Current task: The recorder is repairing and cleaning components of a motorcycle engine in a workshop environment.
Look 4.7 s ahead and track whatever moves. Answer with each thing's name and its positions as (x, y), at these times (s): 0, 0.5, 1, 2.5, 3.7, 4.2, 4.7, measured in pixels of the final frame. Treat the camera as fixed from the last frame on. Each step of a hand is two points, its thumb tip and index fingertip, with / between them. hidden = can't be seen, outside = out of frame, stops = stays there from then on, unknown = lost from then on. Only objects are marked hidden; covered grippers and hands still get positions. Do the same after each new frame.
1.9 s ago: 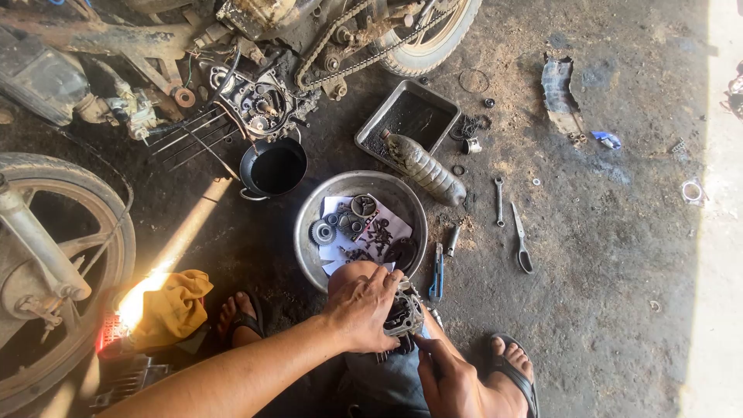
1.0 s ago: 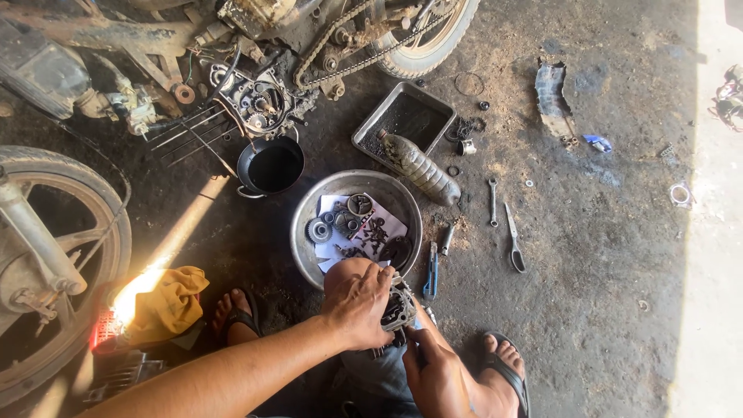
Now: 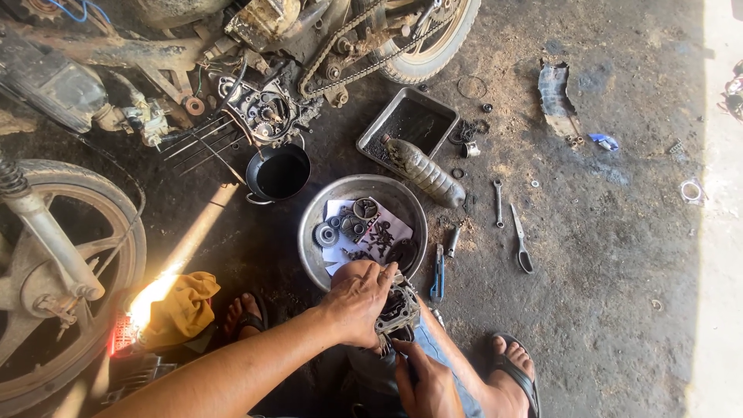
metal engine cylinder head: (396, 313) (394, 313) (390, 310) (391, 310) (405, 256) (328, 196) (243, 189)
left hand: (374, 355)/(388, 259) (373, 357)/(387, 259) (370, 344)/(382, 257) (372, 350)/(382, 259) (406, 312)/(371, 182) (312, 193)/(310, 111) (218, 196)/(243, 194)
right hand: (400, 361)/(397, 344) (394, 360)/(391, 341) (382, 358)/(382, 338) (409, 341)/(406, 326) (432, 227)/(401, 213) (384, 137)/(341, 143) (328, 154)/(330, 162)

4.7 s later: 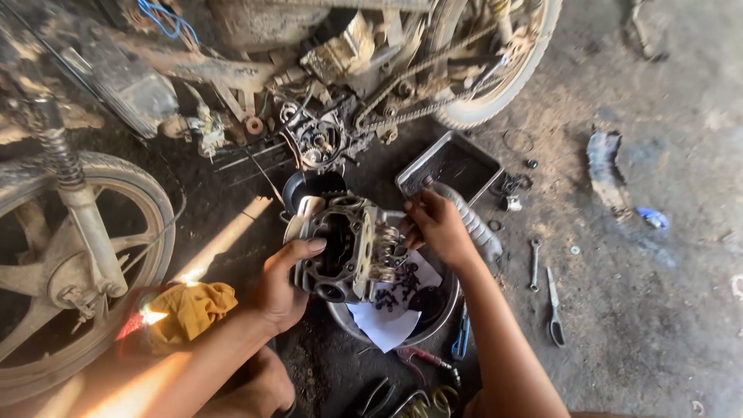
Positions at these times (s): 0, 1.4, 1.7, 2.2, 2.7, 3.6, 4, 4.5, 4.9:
metal engine cylinder head: (346, 248) (311, 276) (314, 276) (365, 261) (423, 256) (394, 281) stops
small finned metal engine cover: hidden hidden hidden (483, 201) (505, 182) (394, 201) (303, 237) (239, 273) (198, 295)
yellow cloth rag: (192, 311) (192, 311) (192, 311) (192, 311) (192, 311) (192, 311) (192, 311) (192, 311) (219, 306)
left hand: (314, 245)/(330, 242) (296, 302)/(301, 305) (309, 265)/(307, 264) (369, 255)/(353, 235) (429, 254)/(412, 237) (344, 224)/(347, 230) (281, 246)/(284, 242) (197, 336)/(190, 325) (202, 314)/(194, 311)
right hand: (406, 207)/(404, 213) (385, 250)/(388, 243) (382, 254)/(390, 245) (494, 200)/(496, 200) (523, 183)/(520, 184) (403, 196)/(403, 193) (310, 246)/(310, 230) (242, 278)/(246, 259) (200, 302)/(206, 282)

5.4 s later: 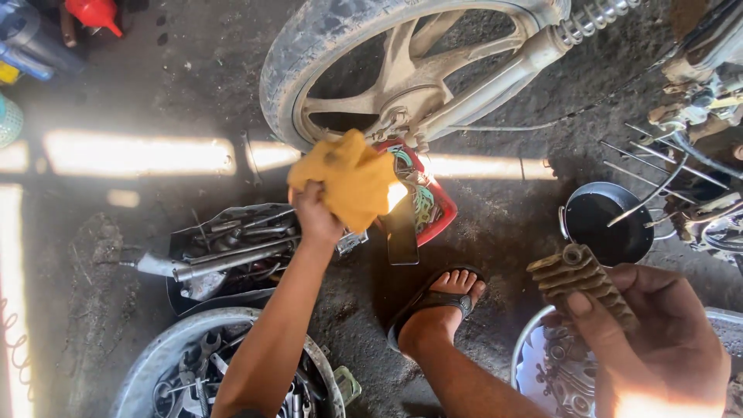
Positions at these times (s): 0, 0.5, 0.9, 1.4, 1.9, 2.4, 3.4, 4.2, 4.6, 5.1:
small finned metal engine cover: (580, 287) (583, 298) (595, 307) (611, 309) (609, 308) (602, 308) (623, 307) outside outside outside
yellow cloth rag: (348, 180) (258, 254) (240, 275) (240, 275) (240, 275) (240, 275) (240, 275) (240, 275) hidden hidden
crumpled sealant tube with nozzle: hidden hidden hidden hidden hidden hidden hidden (521, 271) outside outside
left hand: (322, 177)/(320, 158) (233, 232)/(230, 221) (293, 232)/(284, 215) (389, 186)/(387, 170) (378, 169)/(377, 170) (386, 149)/(380, 153) (392, 163)/(395, 158) (513, 268)/(536, 256) outside unknown
right hand: (584, 302)/(611, 280) (587, 311)/(612, 291) (593, 317)/(619, 298) (611, 319)/(629, 305) (605, 321)/(622, 298) (599, 319)/(612, 301) (621, 318)/(625, 298) (741, 327)/(696, 362) outside outside

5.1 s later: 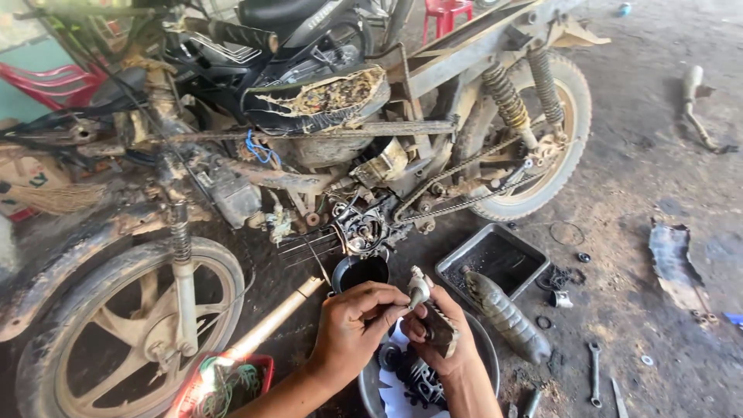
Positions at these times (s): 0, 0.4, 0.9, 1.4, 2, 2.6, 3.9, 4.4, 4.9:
crumpled sealant tube with nozzle: (417, 289) (418, 293) (422, 290) (434, 287) (431, 286) (426, 287) (430, 283) (420, 283) (448, 282)
left hand: (402, 310)/(403, 302) (403, 313)/(404, 301) (395, 308)/(398, 298) (398, 305)/(394, 299) (391, 300)/(387, 288) (399, 301)/(399, 271) (395, 296)/(385, 254) (393, 295)/(381, 259) (395, 287)/(369, 245)
right hand: (433, 284)/(421, 294) (435, 285)/(422, 295) (439, 285)/(427, 291) (448, 284)/(434, 286) (447, 283)/(434, 293) (444, 285)/(432, 294) (444, 281)/(433, 284) (439, 279)/(427, 289) (456, 283)/(444, 281)

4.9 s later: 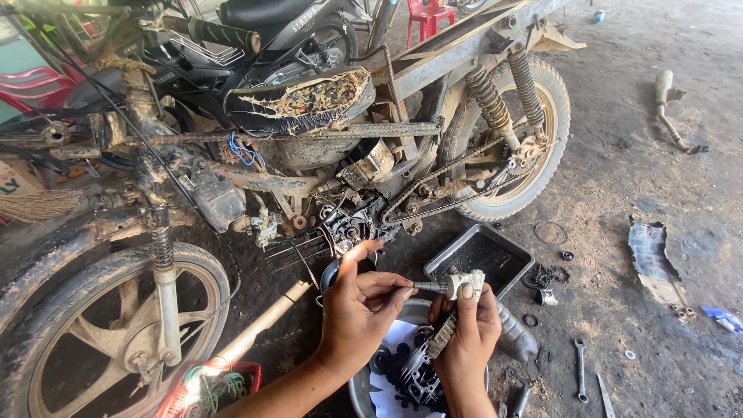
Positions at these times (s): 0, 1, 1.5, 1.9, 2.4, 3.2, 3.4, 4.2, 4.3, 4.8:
small finned metal engine cover: (442, 334) (434, 331) (431, 332) (431, 330) (438, 336) (413, 353) (410, 354) (417, 353) (415, 353) (406, 356)
crumpled sealant tube with nozzle: (461, 286) (456, 288) (454, 289) (452, 288) (433, 285) (409, 311) (407, 310) (408, 300) stops
left hand: (407, 290)/(381, 246) (394, 282)/(374, 254) (390, 284)/(371, 256) (391, 286)/(368, 259) (401, 287)/(393, 266) (412, 311)/(413, 296) (415, 327)/(414, 295) (394, 309)/(391, 294) stops
right hand: (469, 287)/(457, 284) (456, 293)/(456, 283) (455, 291)/(453, 278) (451, 290)/(449, 280) (447, 285)/(431, 291) (401, 320)/(403, 301) (404, 317)/(407, 313) stops

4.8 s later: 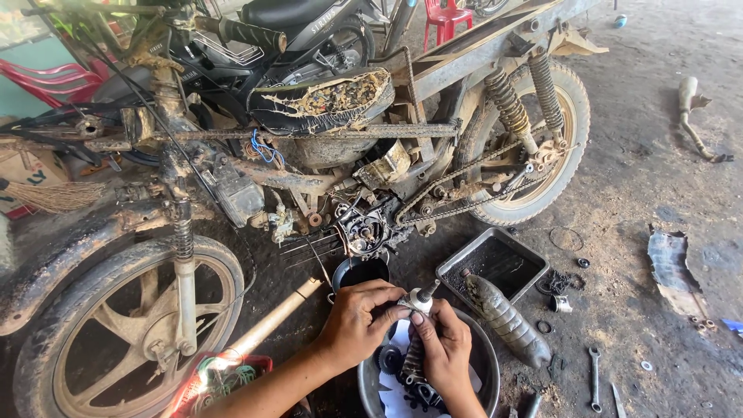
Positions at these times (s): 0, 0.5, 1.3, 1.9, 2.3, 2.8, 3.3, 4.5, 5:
left hand: (407, 309)/(404, 296) (410, 309)/(406, 302) (406, 314)/(406, 304) (406, 307)/(412, 301) (400, 306)/(398, 304) (398, 305)/(393, 300) (398, 302)/(392, 295) (388, 303)/(386, 299) (391, 301)/(385, 292)
right hand: (416, 315)/(416, 312) (418, 313)/(415, 304) (416, 317)/(415, 312) (430, 308)/(429, 294) (429, 310)/(430, 294) (421, 316)/(425, 304) (419, 316)/(424, 302) (416, 316)/(419, 304) (412, 322)/(416, 305)

